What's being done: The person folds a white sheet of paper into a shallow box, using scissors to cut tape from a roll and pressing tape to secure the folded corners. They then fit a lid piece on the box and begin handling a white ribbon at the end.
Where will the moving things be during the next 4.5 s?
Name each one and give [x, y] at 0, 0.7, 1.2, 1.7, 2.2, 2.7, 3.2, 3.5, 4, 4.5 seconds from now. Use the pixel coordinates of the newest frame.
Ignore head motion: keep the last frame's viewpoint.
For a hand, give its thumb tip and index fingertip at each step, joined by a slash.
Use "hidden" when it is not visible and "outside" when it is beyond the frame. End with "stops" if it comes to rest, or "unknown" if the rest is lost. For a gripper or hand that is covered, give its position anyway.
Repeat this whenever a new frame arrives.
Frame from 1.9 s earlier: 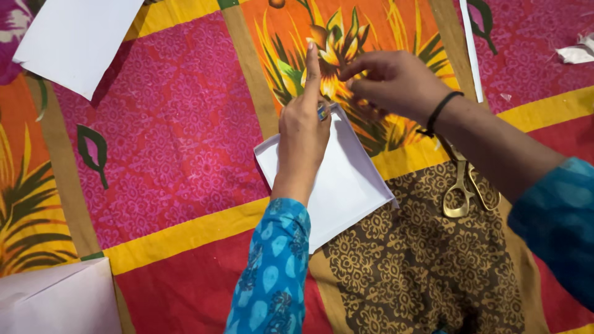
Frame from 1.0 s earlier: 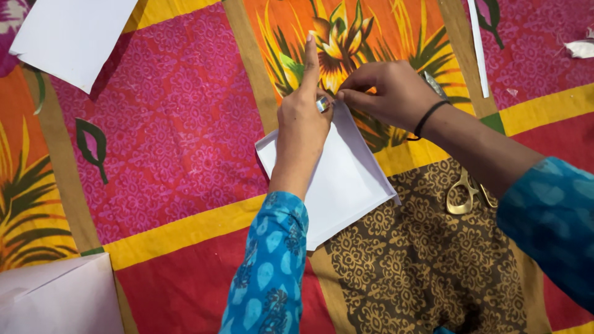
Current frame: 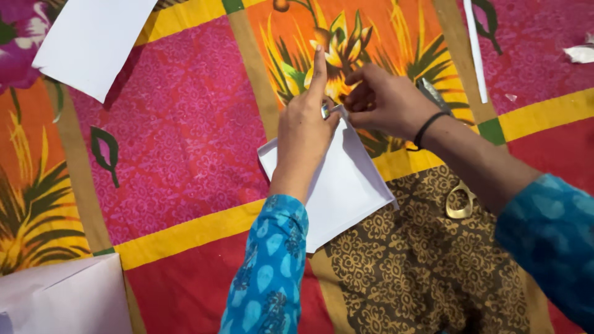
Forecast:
shallow white paper box lid: [327, 179] [369, 191] [354, 189] [354, 191] [360, 189] [397, 208] stops
small roll of clear tape: [326, 109] hidden hidden hidden hidden [323, 124] [340, 133] stops
left hand: [338, 115]/[320, 47] [314, 126]/[283, 76] [271, 140]/[241, 112] [317, 141]/[312, 120] [326, 107]/[302, 122] [301, 84]/[313, 63] [339, 126]/[334, 63] [347, 120]/[337, 72] [354, 113]/[355, 115] [344, 112]/[348, 113]
right hand: [348, 117]/[350, 86] [332, 134]/[321, 124] [330, 132]/[325, 119] [358, 151]/[384, 104] [358, 128]/[357, 101] [352, 117]/[341, 106] [355, 119]/[350, 111] [357, 112]/[359, 108] [369, 95]/[370, 95] [374, 95]/[364, 86]

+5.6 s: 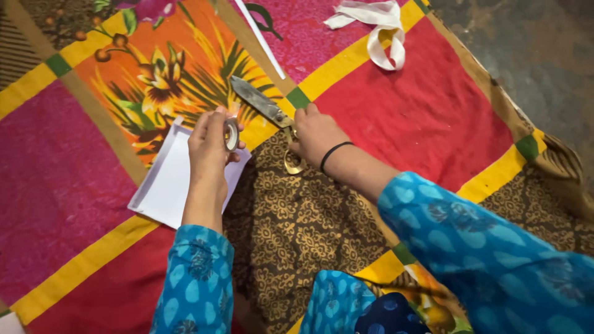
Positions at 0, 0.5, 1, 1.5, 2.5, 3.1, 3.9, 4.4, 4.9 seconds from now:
small roll of clear tape: [230, 135] [229, 133] [188, 126] [159, 134] [169, 143] [167, 148] [144, 142] [146, 130] [173, 135]
large brass-handled scissors: [285, 122] [285, 119] [244, 107] [249, 140] [244, 145] [244, 145] [255, 147] [294, 114] [315, 110]
left hand: [220, 109]/[230, 117] [214, 108]/[230, 116] [156, 103]/[187, 108] [122, 114]/[161, 117] [135, 120]/[172, 127] [131, 127]/[167, 127] [169, 134]/[151, 126] [169, 118]/[153, 117] [183, 115]/[174, 118]
right hand: [294, 145]/[303, 123] [297, 147]/[304, 132] [248, 138]/[282, 142] [259, 166]/[279, 154] [256, 176]/[282, 156] [259, 176]/[281, 154] [274, 176]/[291, 149] [294, 145]/[324, 130] [331, 134]/[340, 132]

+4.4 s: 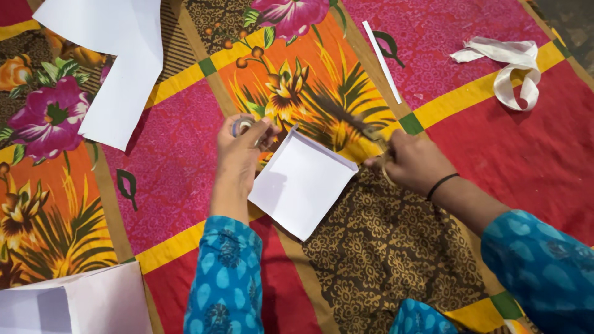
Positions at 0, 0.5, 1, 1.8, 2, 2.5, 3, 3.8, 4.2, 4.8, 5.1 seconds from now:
shallow white paper box lid: [301, 184] [301, 184] [301, 184] [294, 165] [295, 160] [297, 164] [299, 164] [299, 164] [297, 165] [309, 155] [303, 153]
small roll of clear tape: [244, 128] [263, 136] [269, 141] [287, 130] [284, 130] [283, 130] [279, 130] [279, 132] [280, 134] [274, 137] [269, 140]
large brass-handled scissors: [371, 134] [391, 133] [405, 141] stops
left hand: [264, 121]/[251, 118] [275, 120]/[267, 121] [280, 128]/[276, 127] [292, 137]/[281, 120] [290, 136]/[279, 120] [292, 134]/[281, 119] [295, 134]/[278, 122] [286, 136]/[279, 122] [289, 136]/[282, 122] [281, 137]/[269, 128] [279, 144]/[267, 135]
right hand: [367, 162]/[398, 153] [404, 158]/[414, 158] [300, 129]/[302, 132] [309, 143]/[311, 111] [310, 133]/[313, 106] [308, 134]/[311, 111] [309, 132]/[314, 112] [309, 133]/[312, 112] [304, 140]/[301, 112] [299, 137]/[291, 108] [294, 131]/[283, 119]

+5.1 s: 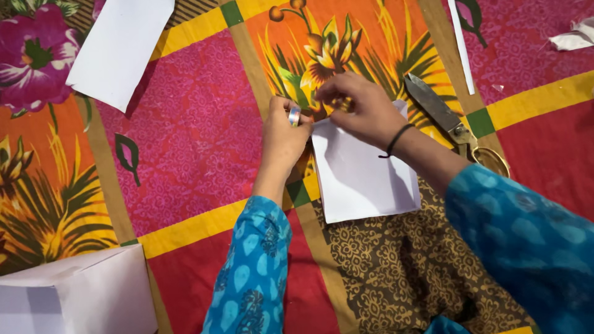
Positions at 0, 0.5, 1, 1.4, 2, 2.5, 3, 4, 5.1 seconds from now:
left hand: [306, 122]/[293, 109] [304, 123]/[294, 110] [308, 125]/[295, 111] [306, 129]/[294, 112] [311, 128]/[296, 112] [306, 122]/[290, 109] [305, 121]/[294, 106] [305, 121]/[291, 108] [301, 135]/[287, 117]
right hand: [331, 113]/[321, 96] [338, 117]/[317, 120] [334, 121]/[319, 121] [334, 120]/[319, 120] [337, 122]/[318, 120] [330, 124]/[312, 120] [331, 123]/[310, 110] [320, 135]/[319, 124] [318, 137]/[316, 128]

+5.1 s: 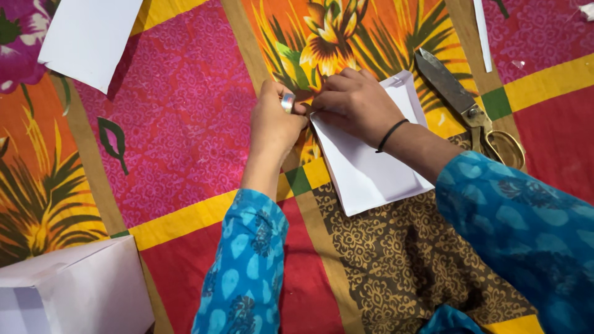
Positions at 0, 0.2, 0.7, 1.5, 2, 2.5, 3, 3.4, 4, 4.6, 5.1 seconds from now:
shallow white paper box lid: [375, 146] [375, 146] [376, 146] [373, 147] [372, 144] [373, 143] [368, 140] [368, 150] [387, 165] [385, 166] [389, 162]
small roll of clear tape: [288, 102] [293, 107] [295, 105] [296, 102] [297, 101] [295, 100] [298, 102] [330, 87] [322, 89] [334, 97] [338, 99]
left hand: [303, 116]/[288, 98] [307, 118]/[293, 98] [300, 107]/[294, 95] [312, 113]/[289, 95] [304, 106]/[288, 90] [308, 111]/[283, 91] [312, 115]/[277, 97] [331, 97]/[314, 72] [338, 97]/[318, 81] [344, 111]/[326, 84] [346, 102]/[330, 84]
right hand: [321, 119]/[320, 109] [321, 121]/[318, 109] [317, 122]/[318, 110] [330, 121]/[312, 100] [328, 113]/[319, 102] [334, 149]/[337, 132] [350, 160]/[346, 147] [389, 102]/[392, 81] [379, 113]/[357, 98] [369, 115]/[352, 100] [354, 110]/[351, 99]

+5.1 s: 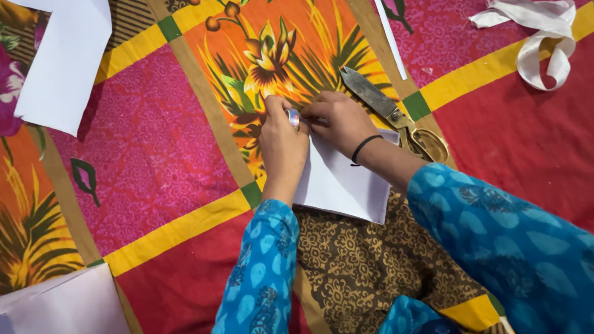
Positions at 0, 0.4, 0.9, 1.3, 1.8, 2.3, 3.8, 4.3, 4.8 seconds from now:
shallow white paper box lid: [345, 169] [344, 165] [346, 160] [349, 164] [376, 189] stops
small roll of clear tape: [293, 118] [291, 118] [286, 114] [282, 111] [306, 113] [315, 108] [331, 127] [344, 127] [334, 126]
large brass-handled scissors: [398, 118] [398, 118] [398, 118] [398, 118] [398, 118] [398, 118] [398, 118] [380, 111] [369, 112]
left hand: [302, 120]/[283, 106] [302, 118]/[282, 107] [301, 116]/[283, 105] [299, 115]/[280, 104] [323, 123]/[307, 90] [352, 112]/[303, 79] [335, 107]/[338, 111] [353, 105]/[353, 110] [344, 103]/[346, 105]
right hand: [310, 126]/[306, 116] [305, 121]/[307, 114] [304, 122]/[309, 115] [314, 119]/[312, 112] [318, 97]/[316, 99] [322, 83]/[322, 85] [371, 83]/[367, 60] [383, 147]/[399, 126] [372, 149]/[386, 128]

